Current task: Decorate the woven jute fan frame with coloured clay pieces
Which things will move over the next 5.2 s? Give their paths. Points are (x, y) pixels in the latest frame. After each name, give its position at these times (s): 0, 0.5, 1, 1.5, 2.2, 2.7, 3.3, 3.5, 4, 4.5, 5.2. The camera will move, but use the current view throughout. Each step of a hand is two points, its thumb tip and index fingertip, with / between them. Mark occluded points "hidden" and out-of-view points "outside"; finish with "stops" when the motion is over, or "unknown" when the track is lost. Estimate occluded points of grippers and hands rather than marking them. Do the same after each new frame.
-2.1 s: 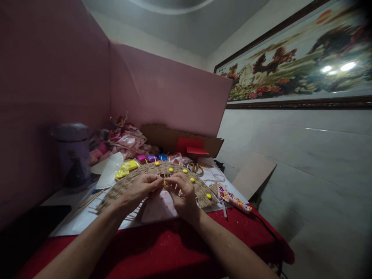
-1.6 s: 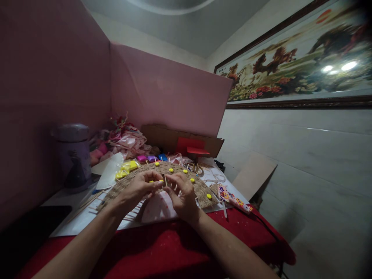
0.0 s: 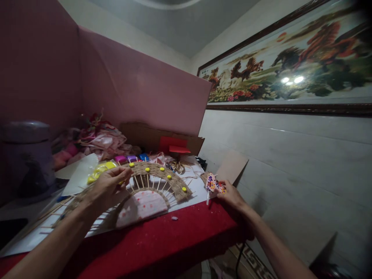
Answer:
floral-patterned hot glue gun: (214, 184) (212, 183) (212, 186) (216, 181) (232, 175) (192, 166) (128, 167) (131, 166) (138, 170) (133, 174) (133, 175)
thin wooden skewer: hidden hidden hidden (208, 183) (211, 198) stops
left hand: (133, 170)/(130, 177) (131, 170)/(129, 176) (182, 191)/(179, 191) (199, 191)/(198, 192) (191, 181)/(186, 183) (118, 161)/(119, 159) (105, 166)/(107, 169) (108, 167)/(109, 170) (116, 169)/(118, 171) stops
right hand: (217, 194)/(216, 183) (212, 189)/(211, 183) (216, 189)/(213, 183) (212, 188)/(213, 182) (225, 179)/(226, 184) (195, 171)/(182, 175) (129, 171)/(144, 189) (133, 171)/(145, 191) (140, 176)/(151, 191) (134, 180)/(139, 192) (133, 181)/(138, 191)

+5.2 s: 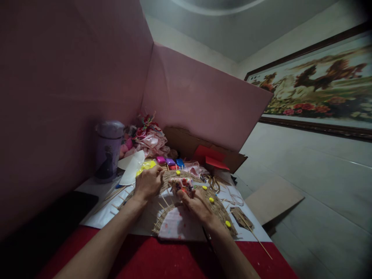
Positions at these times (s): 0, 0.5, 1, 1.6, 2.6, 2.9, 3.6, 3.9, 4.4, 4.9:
floral-patterned hot glue gun: (183, 186) (183, 185) (183, 185) (183, 184) (191, 177) (196, 177) (198, 178) stops
left hand: (163, 172)/(163, 173) (163, 171)/(163, 172) (163, 171)/(163, 172) (163, 171)/(163, 172) (162, 170)/(165, 168) (165, 174)/(168, 174) (163, 180)/(165, 183) (162, 180)/(165, 183) (165, 176)/(165, 177) (164, 173)/(152, 166)
right hand: (179, 190)/(180, 201) (179, 189)/(182, 202) (179, 190)/(186, 205) (180, 188)/(186, 204) (189, 181)/(186, 195) (194, 180)/(189, 194) (194, 183)/(190, 200) stops

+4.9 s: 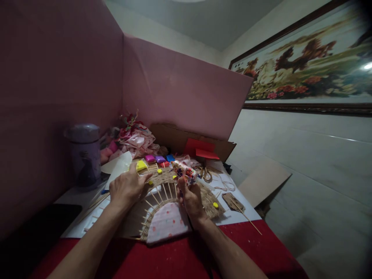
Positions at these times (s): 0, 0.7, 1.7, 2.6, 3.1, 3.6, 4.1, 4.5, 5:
floral-patterned hot glue gun: (184, 171) (185, 171) (185, 171) (185, 172) (196, 170) (194, 170) (185, 172) (183, 173) (194, 168)
woven jute fan frame: (162, 194) (162, 194) (162, 194) (162, 194) (162, 194) (162, 194) (162, 194) (167, 194) (180, 191)
left hand: (150, 172)/(138, 166) (153, 175)/(143, 168) (151, 181)/(150, 184) (150, 176)/(150, 182) (136, 171)/(134, 173) (141, 172)/(141, 171) (143, 172)/(143, 172) (147, 171)/(147, 170) (161, 169)/(162, 169)
right hand: (179, 178)/(180, 195) (180, 177)/(180, 195) (179, 178)/(180, 195) (180, 178)/(180, 194) (189, 176)/(186, 191) (186, 175)/(185, 191) (177, 178)/(179, 190) (175, 178)/(174, 186) (187, 169)/(185, 177)

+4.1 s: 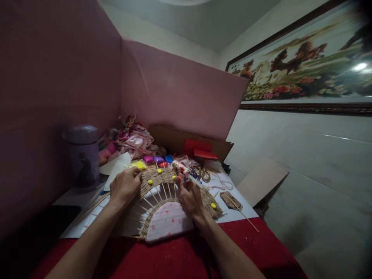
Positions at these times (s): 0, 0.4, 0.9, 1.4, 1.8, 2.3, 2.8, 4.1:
floral-patterned hot glue gun: (183, 171) (181, 173) (192, 168) (190, 165) (184, 175) (189, 172) stops
woven jute fan frame: (162, 195) (165, 193) (178, 191) (176, 193) stops
left hand: (141, 173)/(142, 173) (145, 172)/(145, 171) (160, 169)/(160, 170) (142, 160)/(140, 160) (169, 173)/(169, 172) (170, 175)/(170, 175) (173, 179)/(172, 178) (173, 182)/(169, 179)
right hand: (175, 177)/(177, 189) (173, 177)/(172, 186) (185, 168)/(183, 176) (184, 170)/(182, 185) (172, 186)/(174, 186) (177, 180)/(176, 184) (173, 183)/(172, 183) (173, 184)/(174, 179)

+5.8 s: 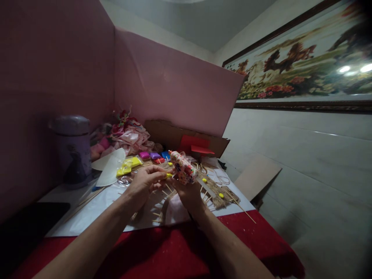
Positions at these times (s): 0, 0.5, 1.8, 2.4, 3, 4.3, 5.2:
floral-patterned hot glue gun: (183, 168) (182, 169) (188, 164) (196, 163) (199, 163) (197, 164) (175, 171)
small yellow clay piece: (169, 175) (170, 176) (171, 173) (165, 167) (167, 170) (159, 164) (144, 160)
left hand: (169, 174)/(166, 173) (170, 175)/(166, 174) (171, 173)/(169, 178) (170, 171)/(170, 174) (170, 170)/(167, 174) (162, 165)/(164, 161) (142, 149)/(141, 158)
right hand: (170, 180)/(171, 176) (169, 179)/(168, 176) (173, 174)/(173, 170) (180, 172)/(177, 167) (182, 169)/(182, 168) (182, 169)/(181, 169) (165, 180)/(167, 187)

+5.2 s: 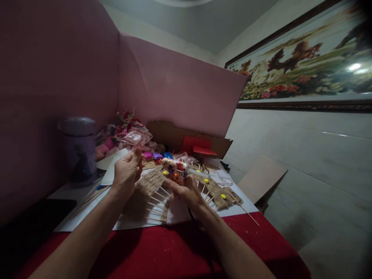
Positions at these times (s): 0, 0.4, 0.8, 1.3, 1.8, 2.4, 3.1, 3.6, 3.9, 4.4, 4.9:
floral-patterned hot glue gun: (176, 170) (166, 178) (171, 175) (177, 168) (164, 180) (163, 175) stops
small yellow clay piece: (146, 159) (140, 157) (144, 159) (144, 161) (140, 159) (139, 158) (140, 160) stops
left hand: (144, 148)/(144, 158) (149, 155)/(144, 156) (148, 158)/(146, 164) (148, 161)/(147, 161) (143, 158)/(143, 160) (139, 157)/(141, 159) (141, 159)/(141, 160) (141, 160)/(141, 160) (141, 160)/(141, 160) (144, 160)/(144, 160) (144, 161)/(144, 160)
right hand: (167, 179)/(169, 186) (162, 185)/(172, 191) (164, 180)/(165, 187) (178, 168)/(173, 177) (159, 186)/(170, 195) (156, 180)/(171, 190) (155, 185)/(172, 195) (155, 185)/(172, 194) (155, 184)/(172, 193) stops

